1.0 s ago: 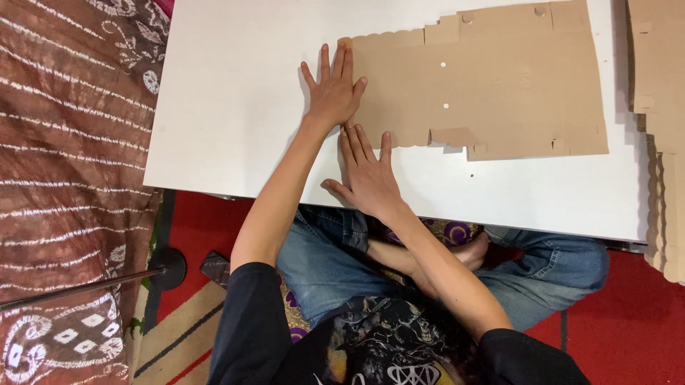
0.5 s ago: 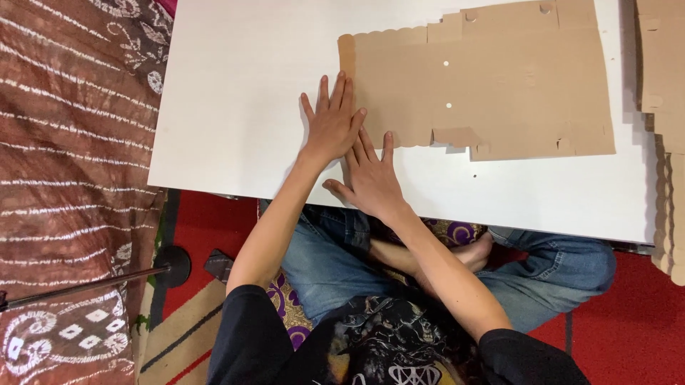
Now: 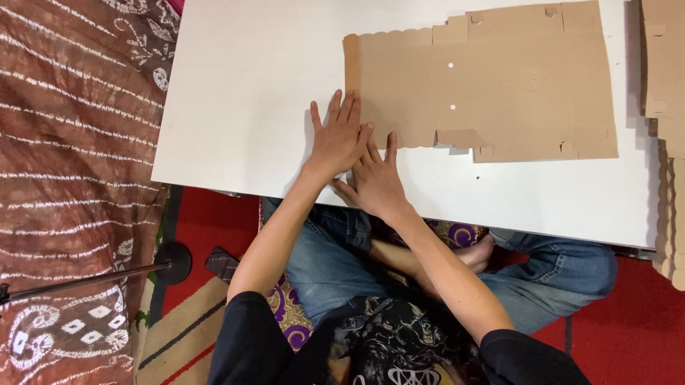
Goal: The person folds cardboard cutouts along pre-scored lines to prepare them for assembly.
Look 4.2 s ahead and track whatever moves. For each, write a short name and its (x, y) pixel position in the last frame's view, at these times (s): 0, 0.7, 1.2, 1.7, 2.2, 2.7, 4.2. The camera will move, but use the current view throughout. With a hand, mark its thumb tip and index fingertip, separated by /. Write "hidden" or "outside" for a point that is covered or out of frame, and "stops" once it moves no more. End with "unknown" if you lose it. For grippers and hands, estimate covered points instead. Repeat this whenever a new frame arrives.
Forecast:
left hand: (370, 124)/(358, 101) (352, 51)/(359, 46) (352, 48)/(357, 44) (348, 67)/(356, 39) (344, 63)/(356, 39) (347, 59)/(354, 40) (348, 52)/(355, 38)
right hand: (327, 181)/(340, 138) (324, 155)/(347, 114) (319, 97)/(334, 54) (324, 161)/(348, 115) (320, 134)/(345, 91) (318, 114)/(339, 70) (316, 105)/(339, 62)

